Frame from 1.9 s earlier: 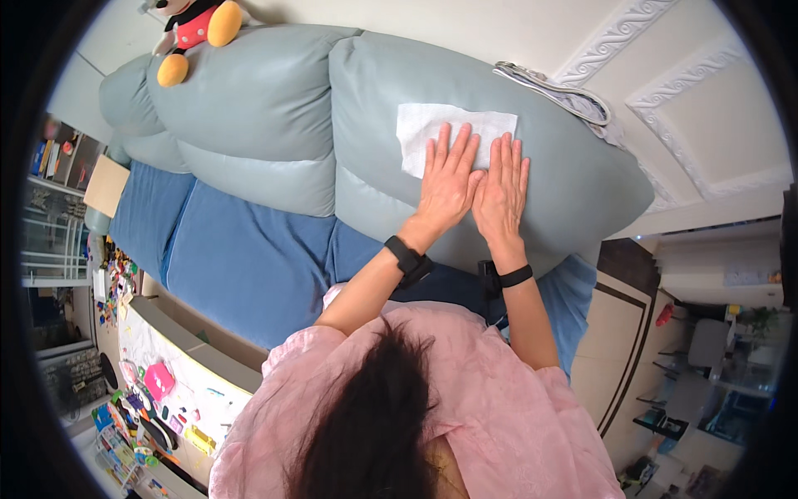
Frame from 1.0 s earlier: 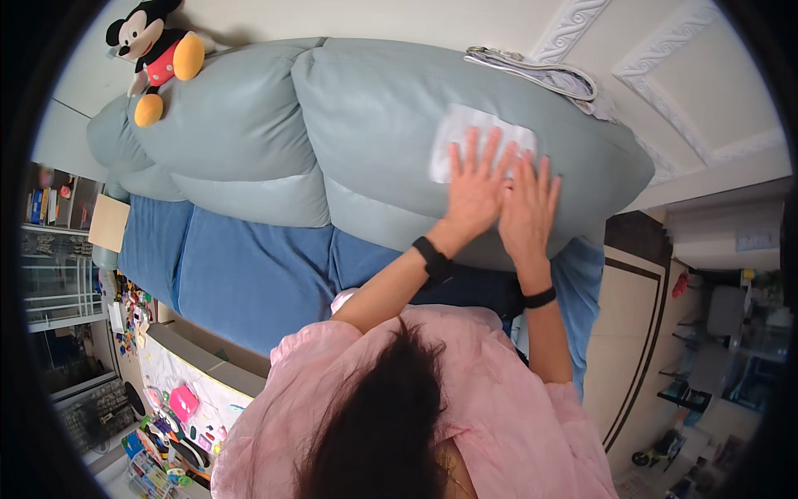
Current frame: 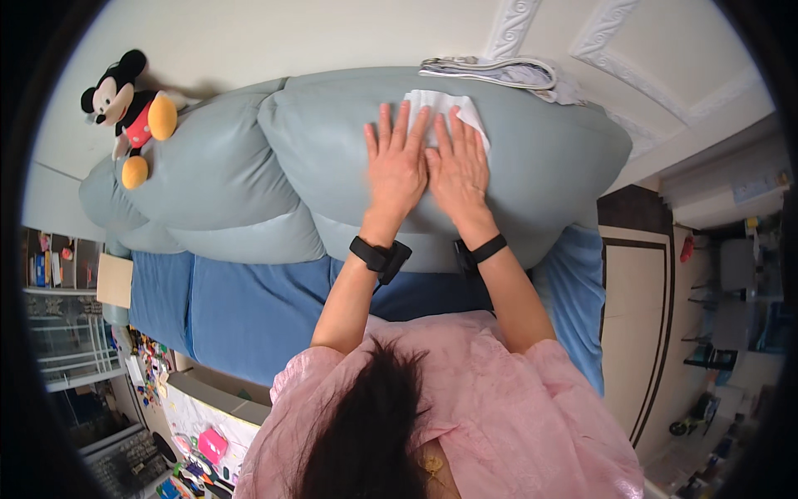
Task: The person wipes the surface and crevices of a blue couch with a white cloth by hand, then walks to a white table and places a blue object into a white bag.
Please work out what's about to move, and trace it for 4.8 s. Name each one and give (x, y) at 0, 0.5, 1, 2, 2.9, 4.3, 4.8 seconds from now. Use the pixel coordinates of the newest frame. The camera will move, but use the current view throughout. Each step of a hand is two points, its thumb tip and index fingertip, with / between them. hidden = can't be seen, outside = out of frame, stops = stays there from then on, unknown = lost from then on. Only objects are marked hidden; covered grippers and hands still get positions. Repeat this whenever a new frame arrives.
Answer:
white cleaning cloth: (445, 120) (456, 139) (594, 121) (521, 144) (493, 138) (351, 168) (330, 132)
left hand: (420, 144)/(413, 109) (404, 132)/(383, 103) (399, 134)/(378, 104) (366, 136)/(336, 110) (312, 165)/(290, 148) (346, 156)/(337, 140) (280, 125)/(256, 114)
right hand: (428, 153)/(438, 119) (447, 158)/(458, 125) (584, 136)/(600, 123) (493, 157)/(512, 127) (433, 100)/(447, 78) (361, 135)/(362, 148) (374, 100)/(380, 100)

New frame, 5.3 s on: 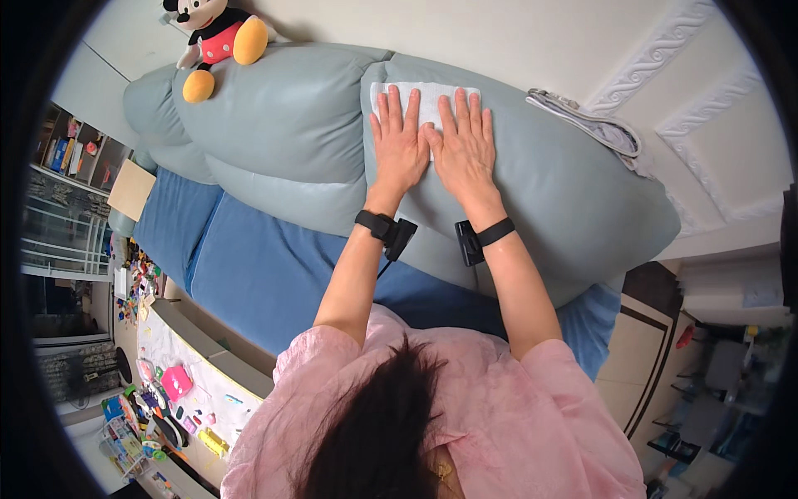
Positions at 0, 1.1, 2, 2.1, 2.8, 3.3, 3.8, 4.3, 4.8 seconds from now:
white cleaning cloth: (426, 115) (416, 191) (448, 237) (477, 248) (412, 216) (505, 252) (447, 191) (496, 179) (539, 183)
left hand: (428, 127)/(415, 93) (428, 207)/(401, 183) (452, 230)/(459, 231) (477, 240)/(483, 240) (408, 207)/(417, 202) (490, 235)/(497, 238) (431, 171)/(447, 171) (465, 174)/(462, 150) (492, 169)/(493, 142)
right hand: (429, 129)/(445, 98) (444, 228)/(432, 198) (523, 222)/(512, 202) (531, 227)/(522, 208) (550, 213)/(543, 195) (554, 218)/(547, 200) (490, 198)/(485, 185) (537, 186)/(534, 184) (504, 195)/(529, 166)

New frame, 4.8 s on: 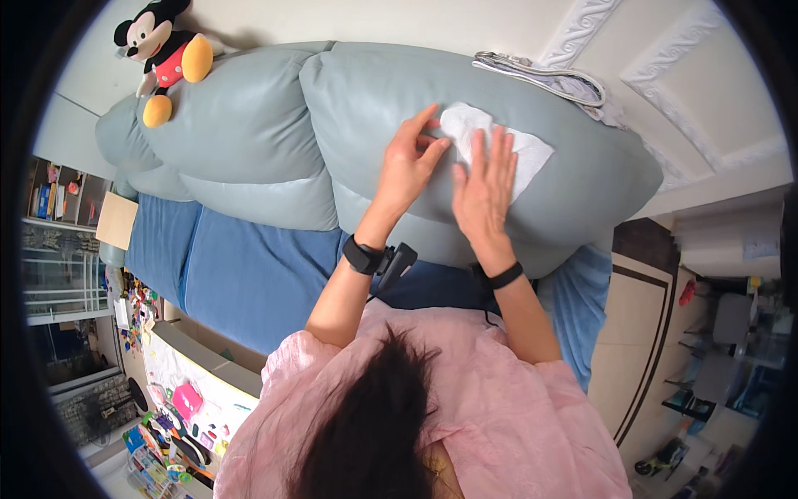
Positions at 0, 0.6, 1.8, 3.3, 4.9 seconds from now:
white cleaning cloth: (496, 147) (554, 156) (625, 200) (546, 250) (504, 217)
right hand: (461, 165)/(483, 131) (533, 166)/(549, 138) (615, 198)/(627, 205) (546, 233)/(532, 221) (516, 217)/(511, 214)

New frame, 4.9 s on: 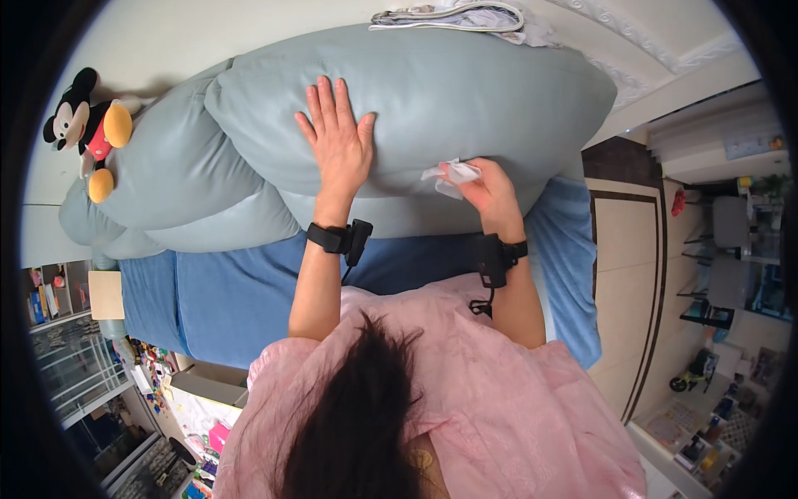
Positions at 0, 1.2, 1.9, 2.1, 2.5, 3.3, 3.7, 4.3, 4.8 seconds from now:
white cleaning cloth: (451, 176) (437, 115) (378, 107) (342, 103) (356, 95) (321, 91) (310, 93) (429, 77) (415, 87)
left hand: (372, 114)/(339, 82) (402, 122)/(396, 120) (390, 141)/(368, 106) (345, 138)/(318, 109) (372, 138)/(347, 107) (330, 127)/(308, 101) (321, 115)/(296, 92) (429, 112)/(422, 74) (413, 121)/(396, 82)
right hand: (464, 173)/(459, 170) (473, 117)/(482, 91) (390, 133)/(381, 98) (346, 129)/(332, 97) (364, 130)/(360, 94) (335, 120)/(329, 82) (337, 113)/(328, 90) (437, 108)/(434, 86) (426, 119)/(423, 92)

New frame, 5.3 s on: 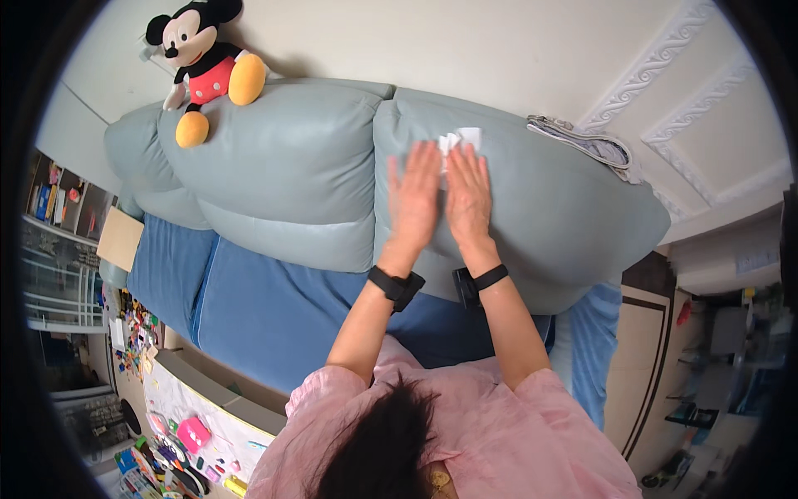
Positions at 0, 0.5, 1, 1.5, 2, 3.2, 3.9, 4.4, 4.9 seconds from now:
white cleaning cloth: (455, 147) (446, 182) (475, 146) (611, 190) (551, 200) (471, 156) (299, 138) (345, 138) (328, 172)
left hand: (426, 183)/(430, 149) (425, 216)/(437, 191) (449, 181)/(434, 145) (461, 184)/(423, 150) (449, 176)/(419, 148) (434, 173)/(402, 136) (314, 172)/(299, 147) (316, 173)/(302, 147) (292, 177)/(285, 151)
right hand: (448, 177)/(446, 154) (442, 216)/(442, 193) (467, 164)/(471, 137) (605, 201)/(609, 187) (557, 219)/(563, 194) (467, 172)/(466, 143) (299, 144)/(292, 121) (344, 147)/(343, 125) (336, 185)/(330, 166)

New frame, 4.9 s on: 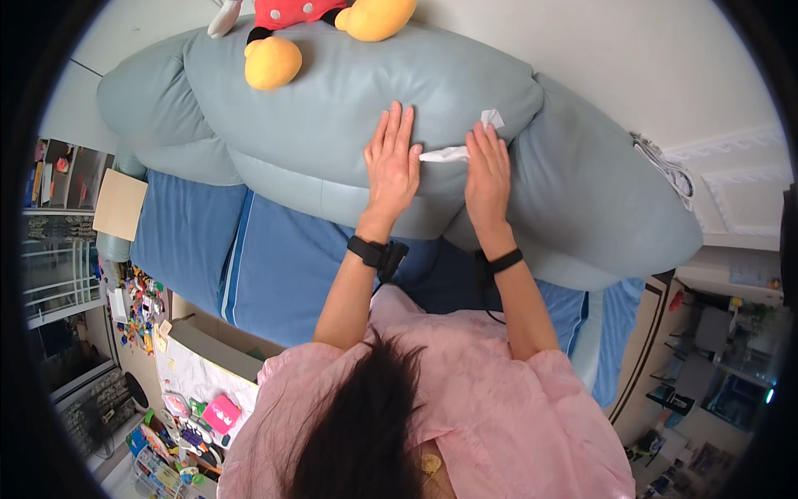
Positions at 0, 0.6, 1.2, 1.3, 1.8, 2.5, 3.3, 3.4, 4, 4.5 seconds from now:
white cleaning cloth: (461, 146) (470, 191) (527, 164) (533, 171) (492, 173) (514, 168) (343, 191) (350, 179) (368, 169) (498, 226)
left hand: (419, 145)/(411, 111) (460, 179)/(462, 175) (504, 164)/(499, 147) (539, 178)/(530, 147) (504, 192)/(490, 169) (507, 203)/(518, 172) (345, 182)/(344, 172) (347, 180)/(338, 168) (403, 178)/(376, 160) (498, 231)/(476, 205)
right hand: (469, 163)/(467, 141) (485, 192)/(488, 191) (550, 158)/(545, 172) (556, 159)/(550, 173) (602, 145)/(591, 141) (588, 139)/(575, 135) (591, 136)/(579, 132) (592, 135)/(581, 131) (579, 133)/(567, 132) (566, 125)/(552, 123)

